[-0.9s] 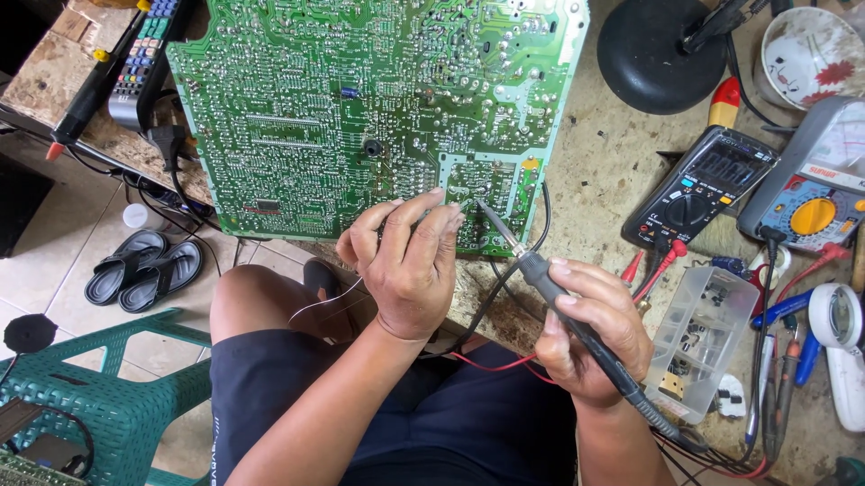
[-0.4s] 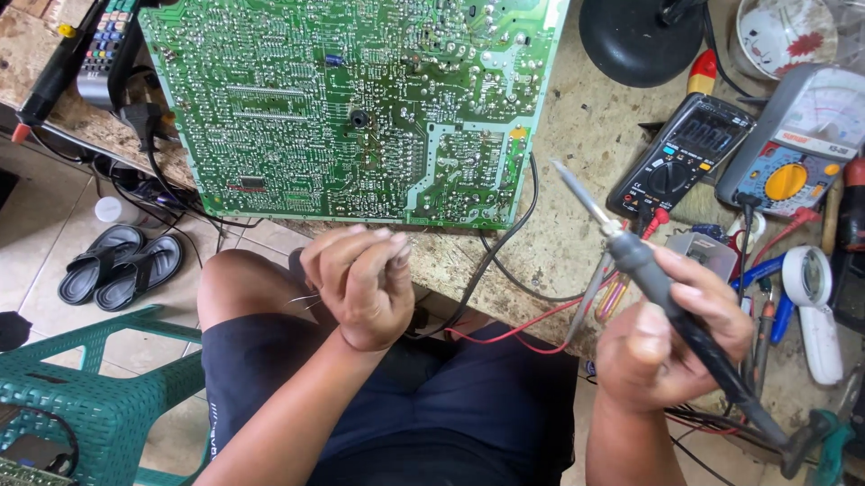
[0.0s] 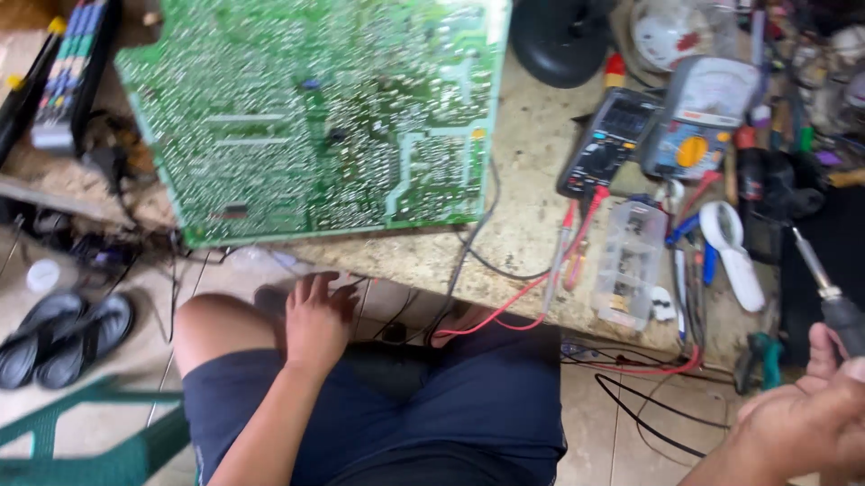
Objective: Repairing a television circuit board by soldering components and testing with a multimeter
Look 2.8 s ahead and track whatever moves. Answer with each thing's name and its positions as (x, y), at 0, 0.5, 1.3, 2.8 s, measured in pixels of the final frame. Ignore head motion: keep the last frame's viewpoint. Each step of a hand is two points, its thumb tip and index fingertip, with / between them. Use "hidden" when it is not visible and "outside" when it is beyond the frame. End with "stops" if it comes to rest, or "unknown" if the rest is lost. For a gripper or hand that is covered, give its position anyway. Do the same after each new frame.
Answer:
soldering iron with black and gray handle: (849, 328) outside (844, 245) (844, 245)
left hand: (344, 316)/(344, 287) (351, 304)/(342, 290) (314, 318)/(306, 314) (279, 326)/(270, 317)
right hand: (861, 360)/(847, 340) outside (740, 308)/(752, 285) (705, 252)/(688, 223)

